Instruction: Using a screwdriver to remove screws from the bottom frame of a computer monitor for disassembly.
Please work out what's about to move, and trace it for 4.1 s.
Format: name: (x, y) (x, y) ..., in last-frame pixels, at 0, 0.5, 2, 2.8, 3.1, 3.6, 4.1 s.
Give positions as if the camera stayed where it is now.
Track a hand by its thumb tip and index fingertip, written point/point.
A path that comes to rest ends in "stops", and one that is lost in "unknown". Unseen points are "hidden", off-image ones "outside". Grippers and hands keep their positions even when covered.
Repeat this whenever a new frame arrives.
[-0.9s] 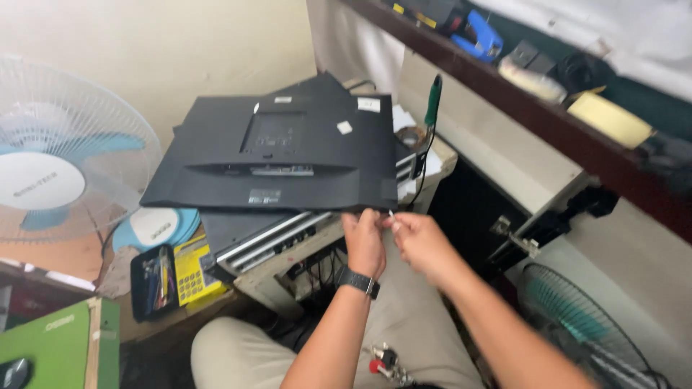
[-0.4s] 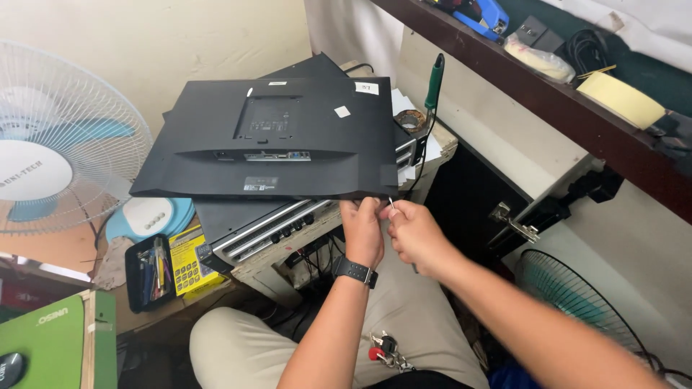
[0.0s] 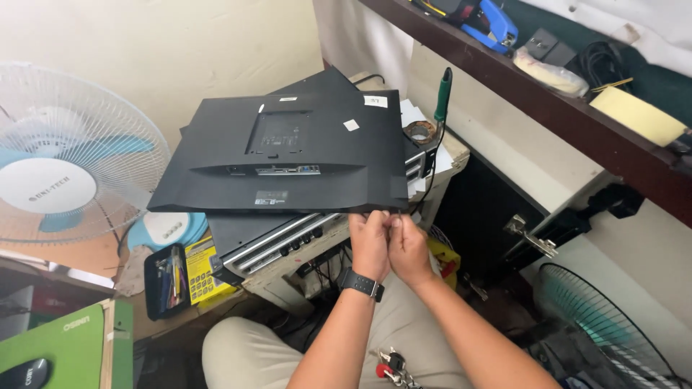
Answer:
left hand: (387, 216)/(378, 202) (387, 214)/(373, 193) (376, 223)/(353, 196) (367, 226)/(355, 204) (365, 226)/(342, 201) (367, 224)/(343, 198) (370, 224)/(359, 205)
right hand: (397, 215)/(386, 224) (402, 221)/(392, 222) (409, 215)/(403, 210) (415, 203)/(416, 212) (404, 215)/(394, 216) (406, 212)/(395, 214) (405, 209)/(408, 214)

